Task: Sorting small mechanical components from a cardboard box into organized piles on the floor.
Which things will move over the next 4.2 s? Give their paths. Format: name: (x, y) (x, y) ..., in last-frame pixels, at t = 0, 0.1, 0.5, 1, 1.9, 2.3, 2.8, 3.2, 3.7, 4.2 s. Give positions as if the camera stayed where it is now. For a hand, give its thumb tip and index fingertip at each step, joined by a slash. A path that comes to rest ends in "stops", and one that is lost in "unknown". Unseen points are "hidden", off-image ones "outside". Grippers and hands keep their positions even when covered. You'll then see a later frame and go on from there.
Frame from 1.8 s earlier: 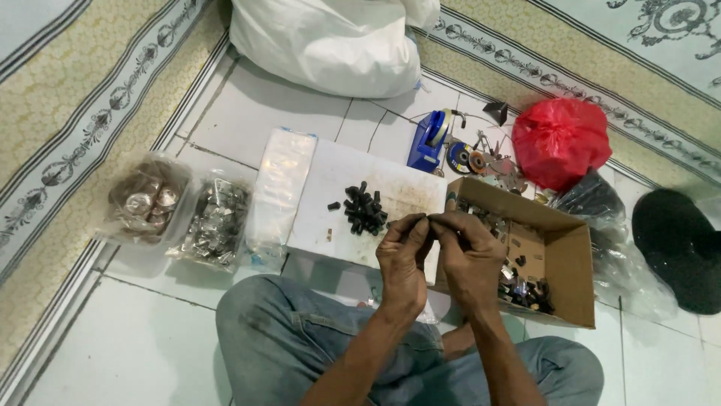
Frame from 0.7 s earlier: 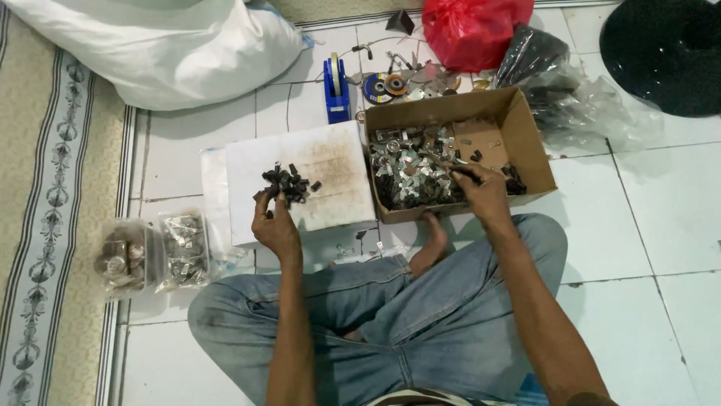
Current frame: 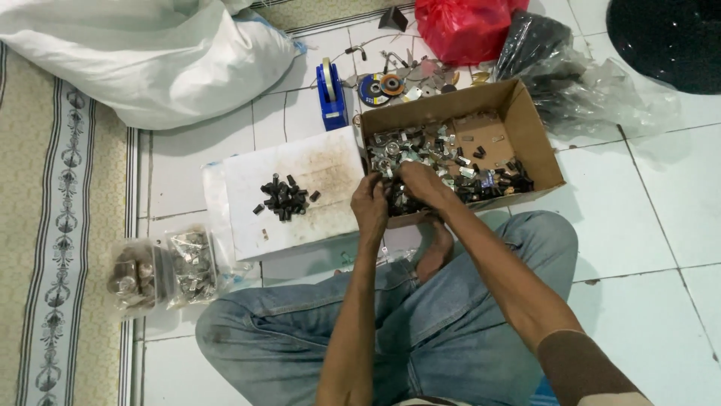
small black plastic component: hidden hidden hidden hidden hidden hidden hidden (385, 177) (366, 173) (315, 171)
left hand: (378, 184)/(380, 175) (379, 185)/(381, 176) (377, 183)/(383, 176) (380, 184)/(381, 175) (389, 181)/(389, 172) (385, 179)/(382, 171) (382, 179)/(380, 172) (385, 181)/(383, 172) (368, 178)/(361, 169) (315, 169)/(305, 156)
right hand: (405, 179)/(403, 172) (398, 177)/(397, 174) (397, 179)/(390, 174) (411, 174)/(411, 171) (405, 168)/(402, 167) (394, 185)/(394, 185) (393, 177)/(389, 171) (405, 162)/(408, 154) (402, 161)/(405, 155) (364, 153)/(367, 144)

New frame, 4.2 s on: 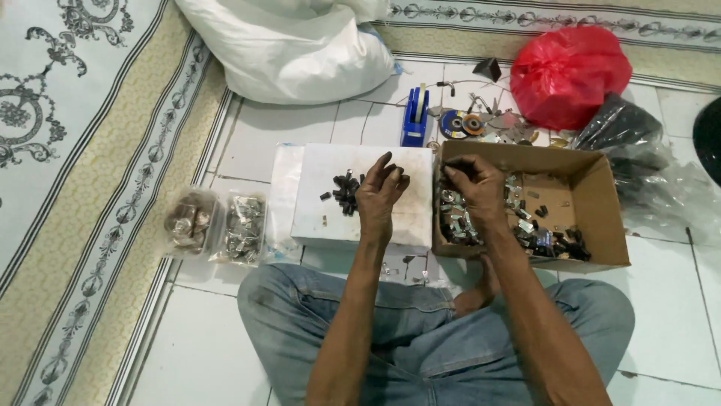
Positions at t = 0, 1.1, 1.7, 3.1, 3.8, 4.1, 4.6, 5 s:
small black plastic component: (397, 173) (395, 172) (386, 177) (382, 197) (387, 221) (382, 226) (344, 195) hidden
left hand: (399, 171)/(391, 157) (394, 180)/(390, 168) (385, 183)/(384, 175) (379, 203)/(376, 193) (387, 226)/(389, 219) (386, 231)/(386, 224) (351, 201)/(345, 193) (448, 207)/(450, 196)
right hand: (446, 170)/(450, 162) (401, 170)/(400, 162) (395, 174)/(390, 167) (395, 190)/(384, 180) (393, 218)/(386, 217) (390, 226)/(381, 220) (436, 213)/(431, 202) (492, 225)/(489, 220)

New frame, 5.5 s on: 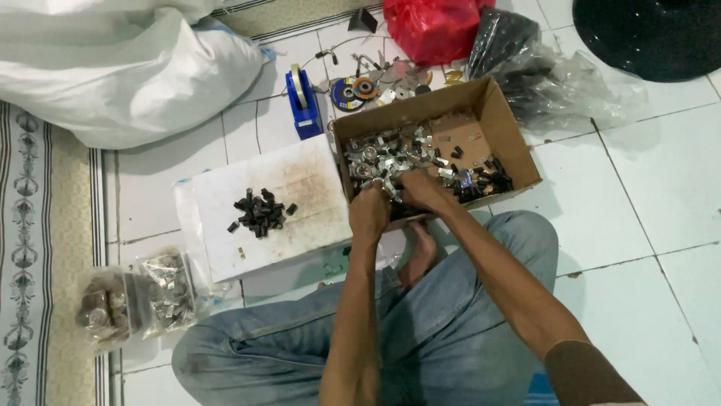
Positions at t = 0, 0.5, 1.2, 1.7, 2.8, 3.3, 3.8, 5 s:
left hand: (383, 202)/(380, 192) (381, 204)/(376, 186) (382, 193)/(380, 173) (379, 194)/(380, 185) stops
right hand: (409, 191)/(410, 190) (385, 188)/(384, 185) (387, 184)/(387, 176) (390, 185)/(390, 176) (400, 188)/(401, 180) (400, 189)/(399, 187) (405, 184)/(408, 179) (405, 196)/(396, 186)

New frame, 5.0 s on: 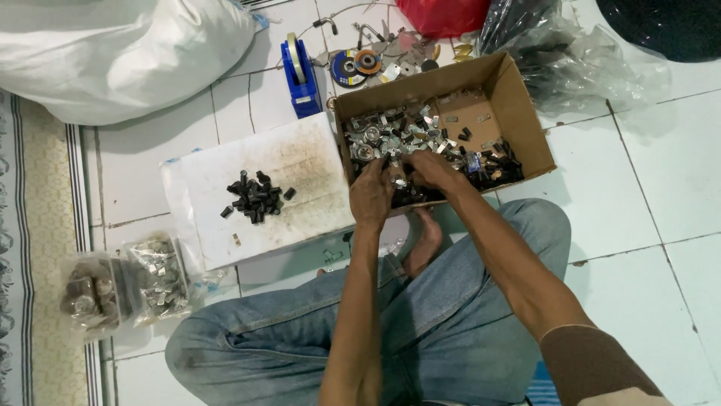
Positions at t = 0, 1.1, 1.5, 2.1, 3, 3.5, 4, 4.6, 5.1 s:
small black plastic component: hidden (385, 172) (376, 219) (374, 278) (369, 281) (364, 303) (354, 308) (363, 281) (331, 266)
left hand: (385, 174)/(385, 162) (388, 178)/(381, 166) (381, 228)/(372, 213) (379, 293)/(366, 274) (372, 300)/(362, 281) (367, 322)/(356, 302) (360, 321)/(350, 299) (363, 289)/(365, 275) (329, 276)/(331, 264)
right hand: (413, 177)/(404, 165) (414, 168)/(409, 161) (423, 157)/(423, 148) (421, 266)/(419, 255) (400, 284)/(377, 275) (398, 304)/(371, 298) (397, 317)/(351, 311) (374, 279)/(364, 271) (345, 262)/(340, 264)

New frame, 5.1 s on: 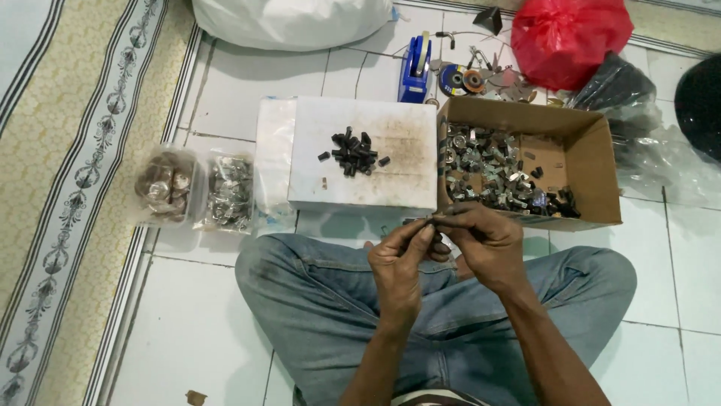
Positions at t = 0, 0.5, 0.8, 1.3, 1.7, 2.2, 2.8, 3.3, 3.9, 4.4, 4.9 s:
small black plastic component: (433, 221) (436, 225) (431, 218) (408, 214) (346, 170) hidden hidden hidden hidden hidden hidden
left hand: (430, 228)/(430, 221) (433, 236)/(434, 224) (430, 226)/(430, 222) (407, 222)/(405, 215) (351, 173)/(346, 165) (438, 165)/(439, 156) (440, 185)/(448, 174) (438, 188)/(442, 179) (438, 189)/(441, 182) (443, 196)/(444, 184) (443, 195)/(443, 184)
right hand: (445, 222)/(442, 221) (449, 235)/(445, 230) (438, 221)/(434, 218) (412, 216)/(409, 208) (436, 203)/(436, 190) (529, 188)/(529, 181) (478, 191)/(468, 185) (464, 182)/(459, 169) (472, 183)/(468, 176) (477, 178)/(472, 171) (472, 186)/(467, 173)

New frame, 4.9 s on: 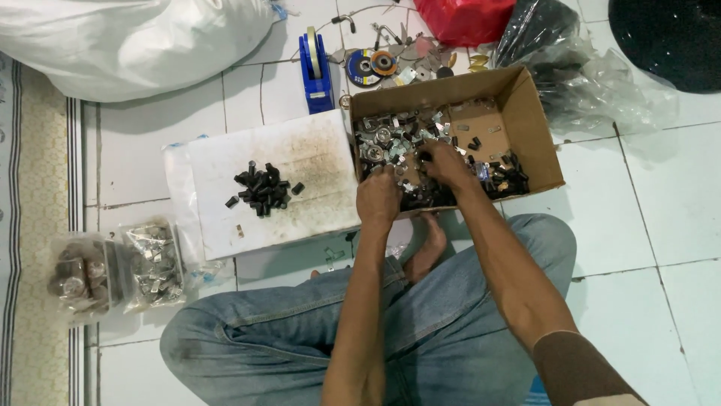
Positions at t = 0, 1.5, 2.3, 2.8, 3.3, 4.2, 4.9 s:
left hand: (392, 188)/(389, 176) (389, 191)/(384, 175) (374, 182)/(362, 146) (387, 185)/(373, 159) (378, 189)/(383, 174) (408, 186)/(406, 174) (394, 198)/(403, 191)
right hand: (426, 163)/(418, 151) (434, 182)/(432, 177) (392, 189)/(393, 174) (402, 196)/(397, 188) (401, 189)/(401, 187) (411, 175)/(409, 169) (413, 188)/(410, 185)

